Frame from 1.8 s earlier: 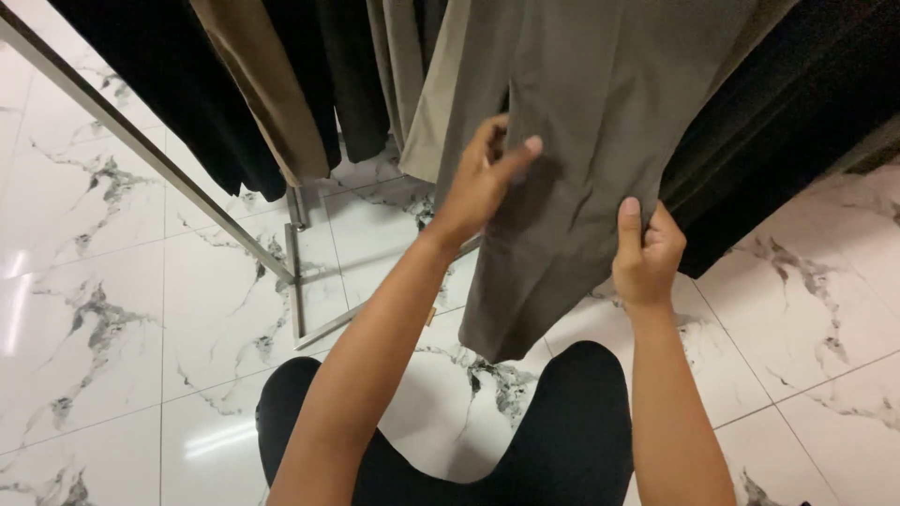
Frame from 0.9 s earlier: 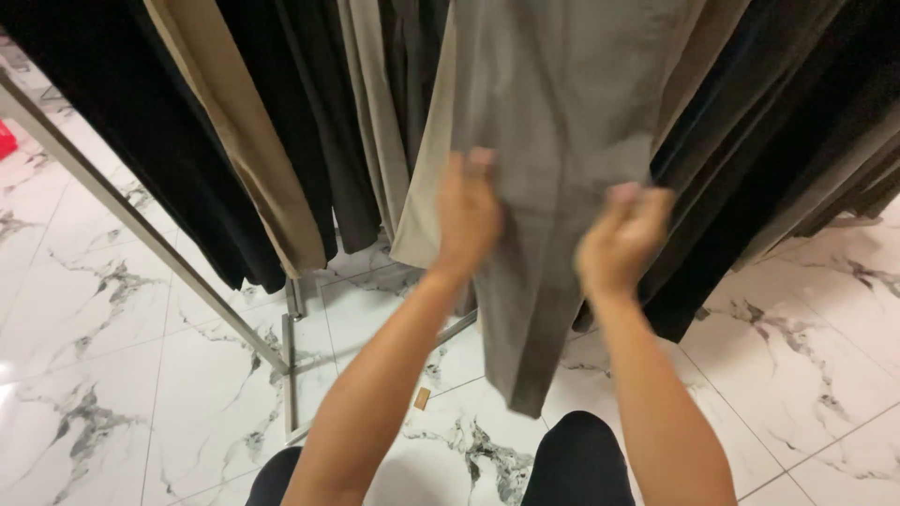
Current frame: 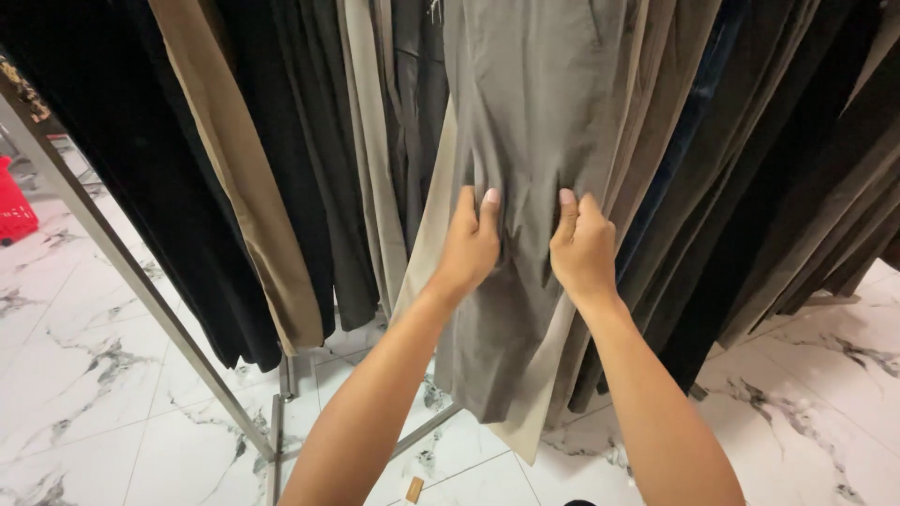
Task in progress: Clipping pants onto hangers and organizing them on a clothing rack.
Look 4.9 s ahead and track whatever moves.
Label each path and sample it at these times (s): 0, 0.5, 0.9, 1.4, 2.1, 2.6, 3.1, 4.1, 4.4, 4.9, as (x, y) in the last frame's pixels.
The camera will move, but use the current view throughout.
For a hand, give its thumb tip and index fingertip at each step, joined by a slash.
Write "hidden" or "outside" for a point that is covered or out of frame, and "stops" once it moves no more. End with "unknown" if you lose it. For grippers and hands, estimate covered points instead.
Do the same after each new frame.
gray pants on a clip hanger: (527, 176) (530, 199) (521, 180) (522, 189) (494, 233) (463, 320) (455, 337) (491, 298) (491, 298) (498, 289)
left hand: (491, 196)/(490, 192) (464, 182)/(459, 194) (476, 148)/(477, 173) (477, 156)/(490, 176) (462, 295)/(438, 280) (438, 453)/(439, 456) (423, 479)/(422, 495) outside outside outside
right hand: (568, 193)/(570, 230) (607, 190)/(602, 219) (581, 145)/(579, 164) (574, 157)/(584, 191) (510, 295)/(522, 279) (475, 435)/(496, 455) (476, 496)/outside (480, 463)/(482, 473) (438, 320)/(437, 315) (446, 313)/(449, 310)

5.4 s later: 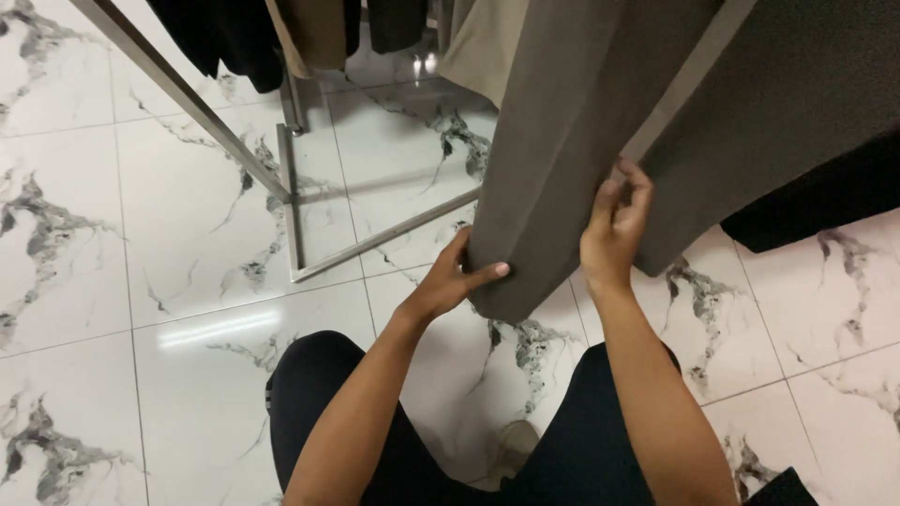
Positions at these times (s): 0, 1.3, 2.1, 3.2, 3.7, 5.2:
gray pants on a clip hanger: (605, 98) (535, 189) (580, 134) outside outside outside
left hand: (515, 272)/(495, 231) (470, 211)/(471, 235) (513, 234)/(514, 267) (521, 152)/(534, 172) (509, 170)/(516, 205) outside
right hand: (610, 182)/(619, 165) (563, 244)/(553, 258) (558, 255)/(549, 258) (592, 185)/(574, 204) (603, 172)/(582, 187) (631, 71)/(631, 48)

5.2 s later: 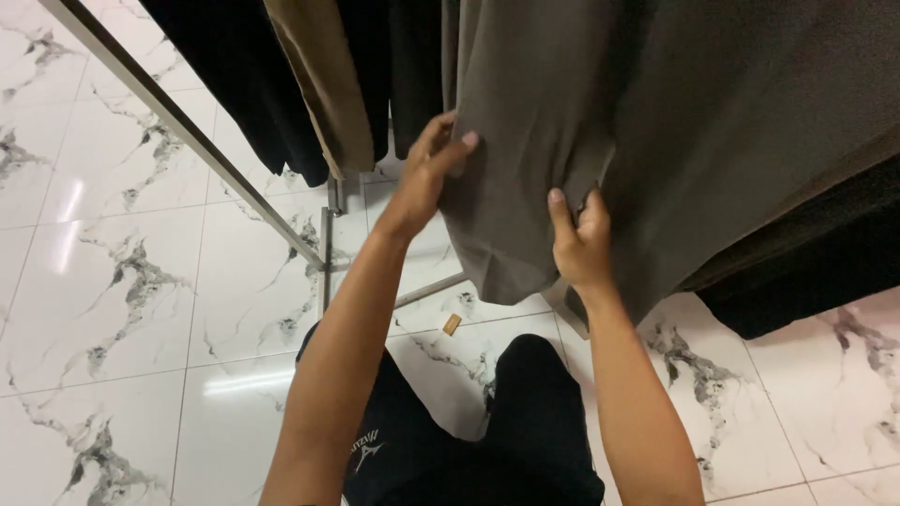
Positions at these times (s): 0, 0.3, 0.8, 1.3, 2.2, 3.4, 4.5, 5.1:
gray pants on a clip hanger: (605, 98) (611, 76) (608, 56) (596, 16) outside outside (550, 162) (529, 169)
left hand: (481, 133)/(473, 112) (533, 69)/(538, 112) (472, 98)/(474, 149) outside outside outside (452, 325)/(458, 335) (433, 313)/(432, 314)
right hand: (556, 192)/(557, 175) (601, 101)/(587, 113) (600, 123)/(579, 129) (659, 19)/(631, 19) (624, 15)/outside outside (469, 332)/(472, 356) (499, 323)/(491, 340)

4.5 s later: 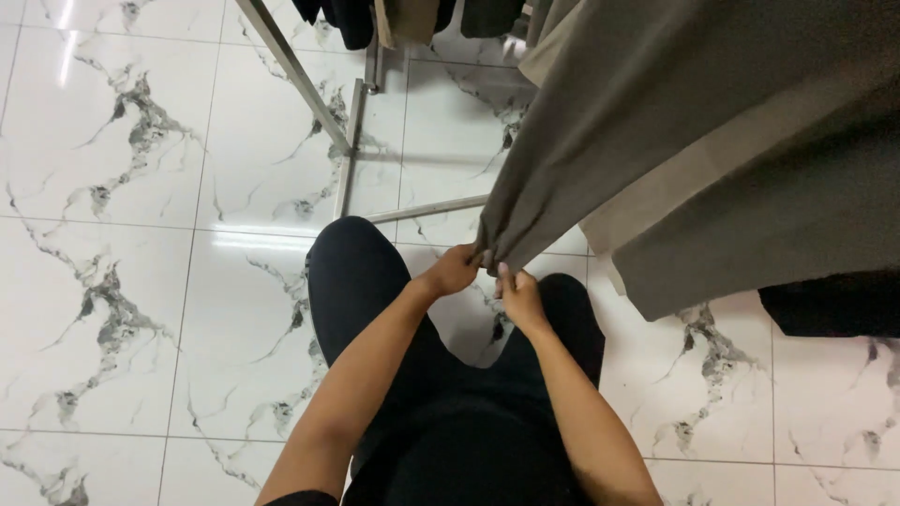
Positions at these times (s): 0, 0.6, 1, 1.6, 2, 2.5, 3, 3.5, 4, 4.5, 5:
gray pants on a clip hanger: (661, 84) (642, 91) (816, 26) (816, 26) (816, 26) (816, 26) outside outside outside outside outside
left hand: (485, 253)/(488, 264) (473, 240)/(470, 239) (405, 233)/(405, 230) (258, 493)/(274, 495) outside (486, 349)/(496, 335) unknown
right hand: (501, 264)/(499, 289) (541, 266)/(526, 281) (495, 282)/(489, 284) (529, 443)/(521, 444) (776, 450)/(693, 395) unknown

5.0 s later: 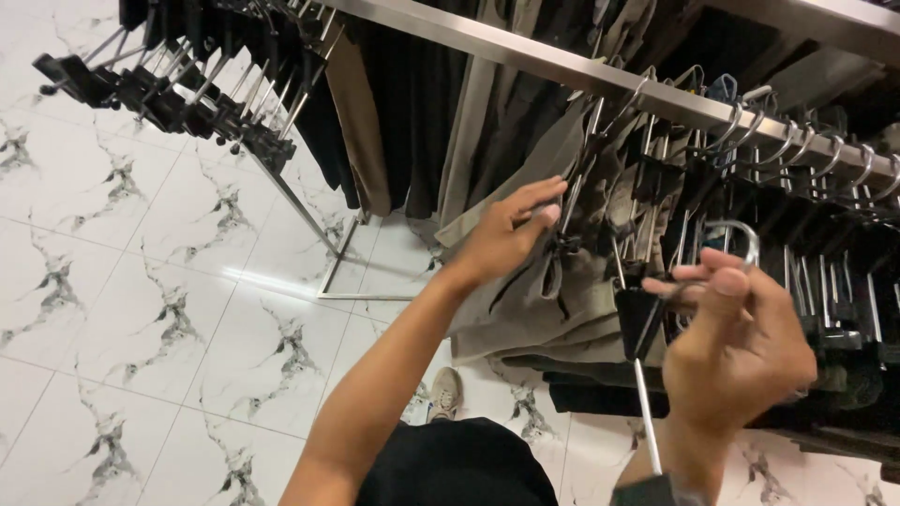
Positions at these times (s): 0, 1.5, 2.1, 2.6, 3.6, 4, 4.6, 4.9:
gray pants on a clip hanger: (527, 281) (527, 281) (527, 281) (527, 281) (522, 283) (540, 277) (519, 261) (519, 261)
empty black clip hanger: (636, 323) (485, 140) (485, 140) (485, 140) (575, 166) (621, 180) (589, 159) (598, 165)
left hand: (553, 212)/(568, 186) (408, 225)/(424, 223) (323, 179)/(303, 236) (435, 171)/(440, 203) (594, 139)/(598, 91) (641, 165)/(653, 116) (604, 146)/(620, 103) (608, 147)/(618, 103)
right hand: (729, 271)/(704, 265) (490, 192)/(502, 156) (435, 200)/(444, 172) (479, 226)/(490, 195) (638, 143)/(676, 96) (646, 147)/(671, 110) stops

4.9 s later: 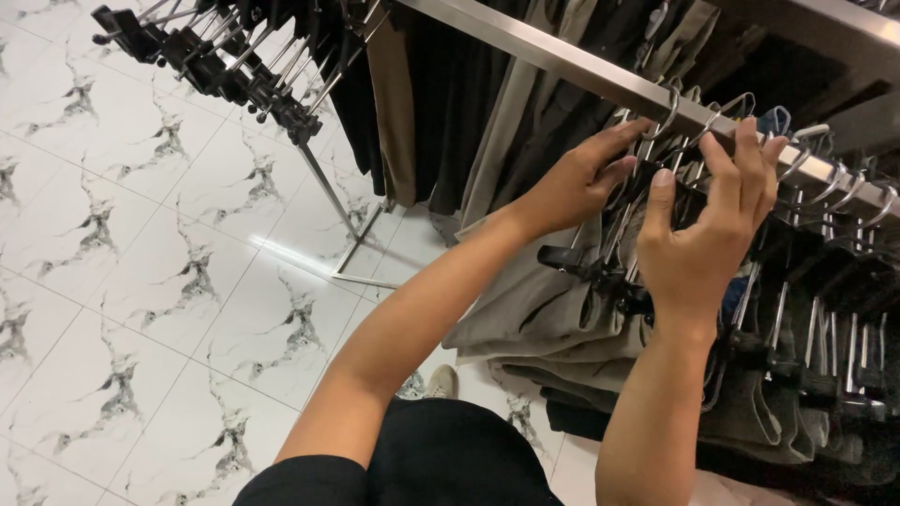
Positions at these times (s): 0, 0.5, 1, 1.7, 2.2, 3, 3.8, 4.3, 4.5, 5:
empty black clip hanger: (619, 183) (609, 173) (567, 206) stops
black clip hanger with metal bar: (352, 56) (352, 56) (352, 56) (352, 56) (347, 30) (341, 39) (350, 28) (356, 32) (350, 39) (343, 33)
left hand: (634, 165)/(651, 122) (609, 194)/(616, 142) (423, 220)/(428, 180) (302, 153)/(284, 107) (317, 143)/(308, 101) (313, 150)/(310, 107) (326, 134)/(317, 89) (308, 130)/(300, 87) (304, 133)/(293, 88) (299, 142)/(281, 77)
right hand: (669, 176)/(698, 141) (668, 175)/(699, 140) (566, 214)/(588, 190) (300, 179)/(312, 107) (294, 152)/(310, 105) (307, 142)/(303, 110) (299, 131)/(290, 107) (321, 132)/(322, 107) (312, 140)/(327, 104) (311, 149)/(322, 95)

